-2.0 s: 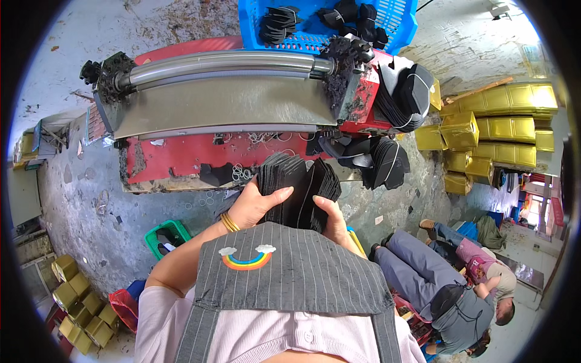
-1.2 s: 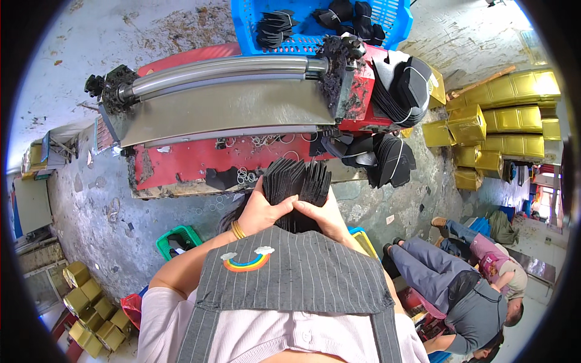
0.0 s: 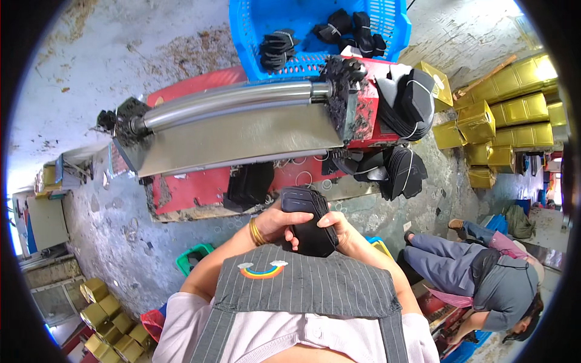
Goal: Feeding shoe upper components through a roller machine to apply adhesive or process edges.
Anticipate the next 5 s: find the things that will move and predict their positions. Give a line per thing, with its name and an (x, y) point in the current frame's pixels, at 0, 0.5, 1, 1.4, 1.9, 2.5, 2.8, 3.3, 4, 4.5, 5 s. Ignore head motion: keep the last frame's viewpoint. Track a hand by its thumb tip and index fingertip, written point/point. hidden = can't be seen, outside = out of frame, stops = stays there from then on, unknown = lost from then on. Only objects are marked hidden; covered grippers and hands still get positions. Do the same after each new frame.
stack of black shoe pieces: (309, 221) (295, 185) (293, 181) (314, 191) (310, 154) (305, 142) (291, 135) (290, 137) (296, 137) (302, 142) (302, 142)
left hand: (306, 225)/(319, 204) (299, 184)/(296, 176) (303, 188)/(280, 185) (314, 203)/(321, 188) (294, 153)/(298, 147) (272, 84)/(272, 80) (272, 63)/(277, 68) (275, 57)/(286, 58) (278, 89)/(279, 91) (278, 85)/(279, 85) (278, 86)/(281, 81)
right hand: (322, 225)/(287, 220) (297, 202)/(309, 181) (302, 193)/(312, 176) (324, 206)/(320, 191) (309, 177)/(312, 161) (302, 157)/(306, 143) (296, 152)/(302, 136) (296, 148)/(302, 131) (298, 148)/(301, 137) (302, 153)/(305, 141) (306, 153)/(307, 142)

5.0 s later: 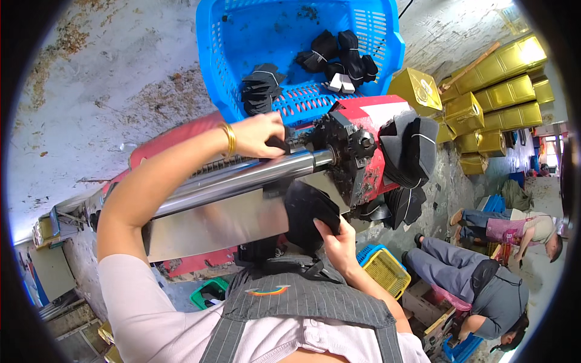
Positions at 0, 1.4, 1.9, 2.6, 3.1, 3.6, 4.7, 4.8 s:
stack of black shoe pieces: (311, 211) (307, 209) (306, 211) (275, 93) (251, 114) (347, 269) (292, 210) (295, 199)
left hand: (278, 151)/(279, 143) (278, 153)/(278, 145) (272, 151)/(270, 145) (269, 116)/(278, 113) (240, 118)/(238, 103) (321, 294)/(330, 297) (265, 145)/(259, 136) (268, 157)/(263, 150)
right hand: (316, 223)/(316, 211) (314, 224)/(315, 213) (307, 223)/(307, 212) (288, 200)/(293, 196) (303, 246)/(311, 227) (354, 270)/(357, 260) (299, 221)/(301, 206) (298, 215)/(299, 200)

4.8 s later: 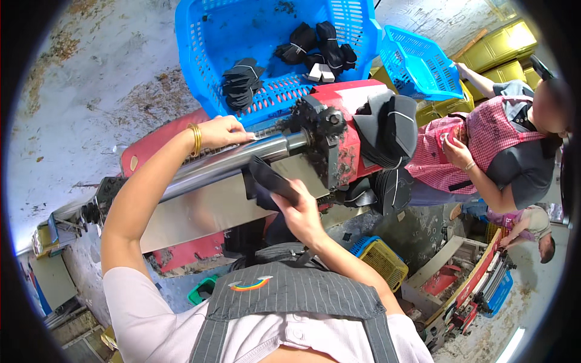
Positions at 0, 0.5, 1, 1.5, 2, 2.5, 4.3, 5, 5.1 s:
stack of black shoe pieces: (271, 181) (254, 178) (258, 174) (252, 176) (251, 172) (258, 171) (329, 254) (326, 278) (326, 280)
left hand: (245, 143)/(242, 138) (243, 129)/(242, 131) (247, 113)/(248, 111) (248, 115)/(254, 116) (242, 124)/(251, 123) (244, 139)/(247, 138) (284, 270)/(296, 276) (321, 270)/(311, 245) (325, 276)/(316, 251)
right hand: (275, 198)/(275, 182) (277, 195)/(274, 179) (280, 189)/(279, 177) (283, 194)/(273, 178) (282, 194)/(273, 178) (283, 190)/(283, 177) (295, 232)/(295, 215) (332, 251)/(320, 237) (331, 249)/(319, 241)

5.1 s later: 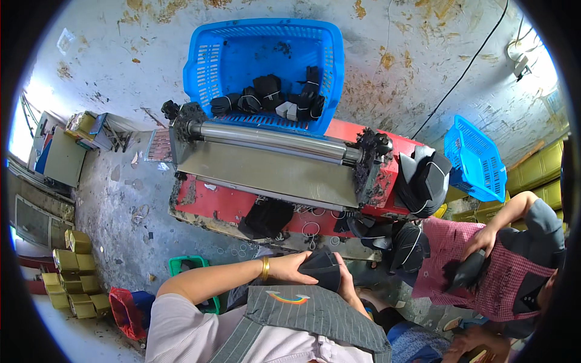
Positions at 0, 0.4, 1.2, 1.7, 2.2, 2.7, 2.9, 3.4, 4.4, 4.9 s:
stack of black shoe pieces: (320, 269) (305, 267) (186, 223) (181, 219) (176, 219) (184, 201) (191, 199) (183, 196) stops
bundle of dark shoe pieces: (434, 175) (434, 175) (434, 175) (434, 175) (434, 175) (435, 175) (442, 174) (255, 231) (206, 215) (266, 232)
left hand: (315, 283)/(318, 261) (303, 282)/(305, 263) (188, 222)/(188, 219) (182, 219)/(184, 214) (178, 216)/(182, 216) (184, 199)/(187, 199) (191, 198)/(187, 198) (244, 243)/(265, 228) (201, 205)/(210, 202) (268, 238)/(270, 224)
right hand: (333, 264)/(326, 253) (323, 247)/(308, 256) (297, 247)/(295, 227) (273, 220)/(259, 210) (275, 231)/(265, 211) (430, 168)/(451, 164) (442, 172)/(458, 169) (278, 243)/(277, 228) (283, 259)/(288, 262) (259, 255)/(282, 225)

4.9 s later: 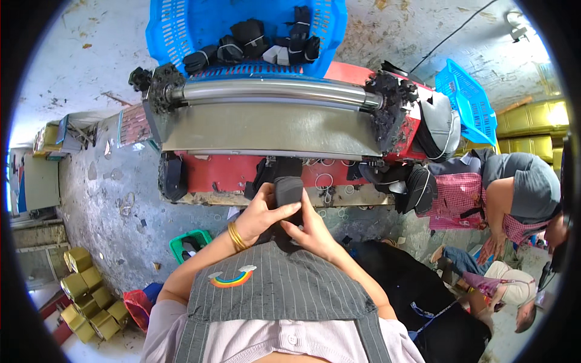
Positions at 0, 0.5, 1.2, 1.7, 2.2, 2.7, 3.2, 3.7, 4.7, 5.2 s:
bundle of dark shoe pieces: (289, 195) (278, 191) (272, 196) (283, 205) (295, 211) (304, 201) (315, 226) (326, 233) (305, 184) (313, 153)
small stack of dark shoe pieces: hidden hidden hidden hidden (253, 194) (262, 207) (272, 190) (288, 199) hidden hidden
left hand: (294, 202)/(290, 184) (282, 199)/(288, 189) (271, 191)/(280, 188) (274, 198)/(289, 200) (264, 204)/(269, 196) (272, 205)/(277, 202) (262, 187)/(259, 181) (281, 204)/(273, 190) (292, 190)/(293, 187) (281, 58)/(281, 59)
right hand: (284, 222)/(303, 183) (285, 213)/(306, 181) (270, 215)/(296, 180) (287, 215)/(290, 199) (306, 223)/(296, 207) (312, 202)/(313, 192) (328, 222)/(326, 208) (334, 234)/(332, 221) (299, 201)/(305, 185) (313, 168)/(319, 156)

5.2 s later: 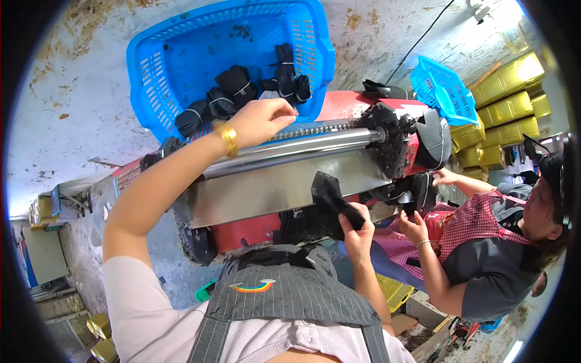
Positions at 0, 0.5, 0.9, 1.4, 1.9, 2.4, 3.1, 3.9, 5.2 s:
bundle of dark shoe pieces: (336, 202) (332, 198) (333, 196) (333, 197) (337, 198) (338, 191) (334, 186) (341, 94) hidden
left hand: (292, 124)/(289, 121) (299, 104)/(304, 96) (300, 123)/(302, 115) (303, 117)/(308, 110) (306, 114)/(311, 108) (306, 110)/(313, 104) (310, 134)/(312, 129) (330, 99)/(350, 86) (200, 255)/(199, 255)
right hand: (339, 215)/(343, 204) (331, 207)/(336, 196) (333, 207)/(338, 195) (336, 205)/(338, 196) (339, 203)/(342, 194) (339, 196)/(343, 186) (336, 192)/(338, 184) (346, 195)/(334, 193) (202, 246)/(215, 234)

